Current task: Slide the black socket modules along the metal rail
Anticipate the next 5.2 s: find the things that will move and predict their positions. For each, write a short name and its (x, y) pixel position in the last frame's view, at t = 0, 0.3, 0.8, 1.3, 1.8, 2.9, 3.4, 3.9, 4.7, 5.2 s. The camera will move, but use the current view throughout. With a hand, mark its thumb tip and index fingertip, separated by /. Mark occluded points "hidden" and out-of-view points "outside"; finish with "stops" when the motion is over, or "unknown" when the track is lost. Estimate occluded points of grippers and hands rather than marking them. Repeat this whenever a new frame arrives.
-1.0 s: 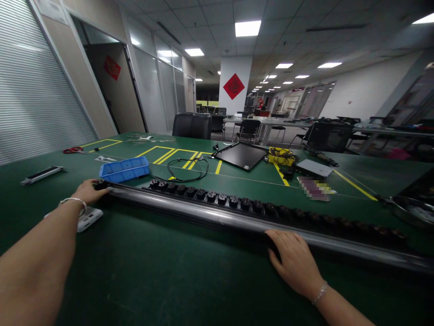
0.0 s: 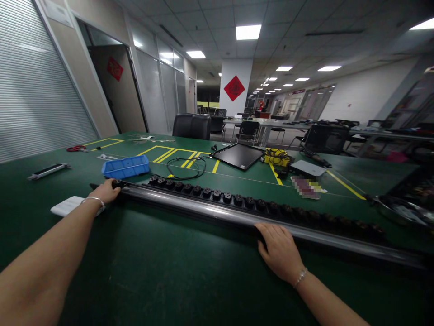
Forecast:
black socket module: (124, 187) (131, 189) (164, 197) (217, 211) (244, 219) (286, 228) (312, 230) (331, 228) hidden hidden
right hand: (263, 239)/(255, 226) (263, 239)/(255, 226) (263, 240)/(254, 226) (262, 240)/(254, 225) (262, 240)/(248, 221) (278, 227)/(279, 229) (309, 230)/(310, 235) (329, 231)/(325, 230) unknown

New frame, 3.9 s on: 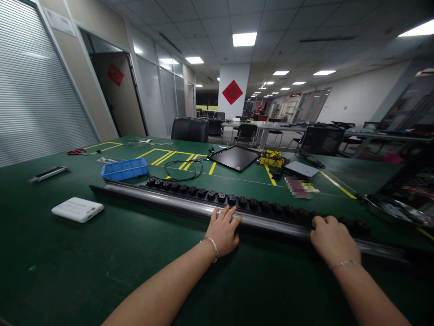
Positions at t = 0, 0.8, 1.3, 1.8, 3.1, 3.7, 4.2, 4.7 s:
black socket module: (319, 225) hidden hidden (359, 233) hidden hidden (357, 237) (260, 222)

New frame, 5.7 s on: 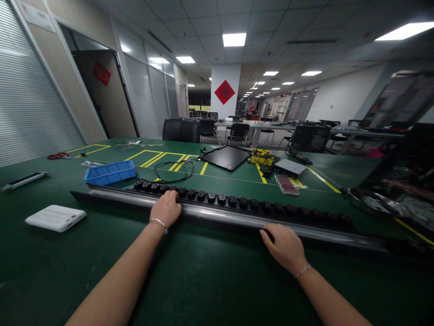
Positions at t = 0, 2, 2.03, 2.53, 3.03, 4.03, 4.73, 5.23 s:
black socket module: (174, 197) (93, 185) stops
black socket module: (395, 245) (395, 245) (395, 245) (382, 243) (384, 244) (279, 220) (253, 228) (217, 211)
left hand: (175, 203)/(177, 198) (149, 171)/(142, 164) (149, 171)/(142, 164) (249, 244)/(251, 220) (247, 240)/(250, 221) (245, 237)/(247, 215) (252, 241)/(252, 222) (230, 236)/(227, 218)
right hand: (263, 230)/(264, 232) (280, 224)/(275, 224) (283, 223)/(279, 224) (374, 240)/(395, 239) (380, 243)/(389, 240) (279, 218)/(277, 216) (263, 229)/(259, 231) (259, 230)/(259, 231)

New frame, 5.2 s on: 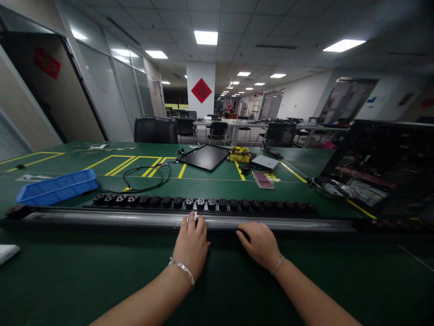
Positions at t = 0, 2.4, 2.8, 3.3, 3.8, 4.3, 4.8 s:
black socket module: (363, 224) (363, 224) (363, 224) (358, 226) (352, 225) (345, 223) (304, 219)
right hand: (239, 231)/(239, 231) (240, 231)/(239, 231) (304, 208)/(309, 199) (351, 223)/(361, 223) unknown

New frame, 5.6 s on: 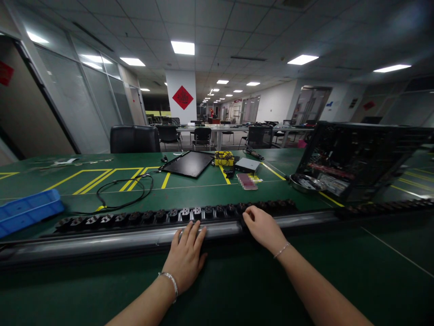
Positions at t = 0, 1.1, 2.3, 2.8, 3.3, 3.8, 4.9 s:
black socket module: (245, 220) (193, 228) hidden hidden (19, 251) stops
right hand: (246, 213)/(246, 217) (235, 227)/(235, 232) (236, 227)/(236, 233) (236, 227)/(236, 232) (235, 226)/(235, 231) (266, 207)/(261, 207) unknown

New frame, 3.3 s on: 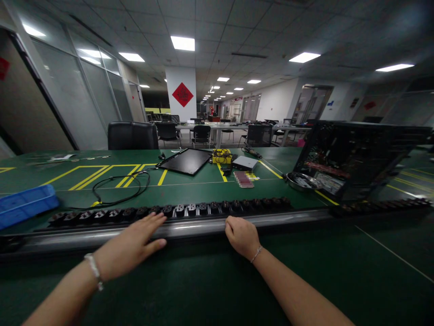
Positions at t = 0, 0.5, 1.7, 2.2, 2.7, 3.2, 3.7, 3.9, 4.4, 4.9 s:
black socket module: (337, 210) (337, 210) hidden (334, 213) (327, 213) (296, 215) (282, 218) (281, 217) (273, 218) (260, 220)
left hand: (161, 240)/(164, 219) (206, 247)/(207, 226) stops
right hand: (229, 223)/(229, 228) (260, 205)/(256, 204) unknown

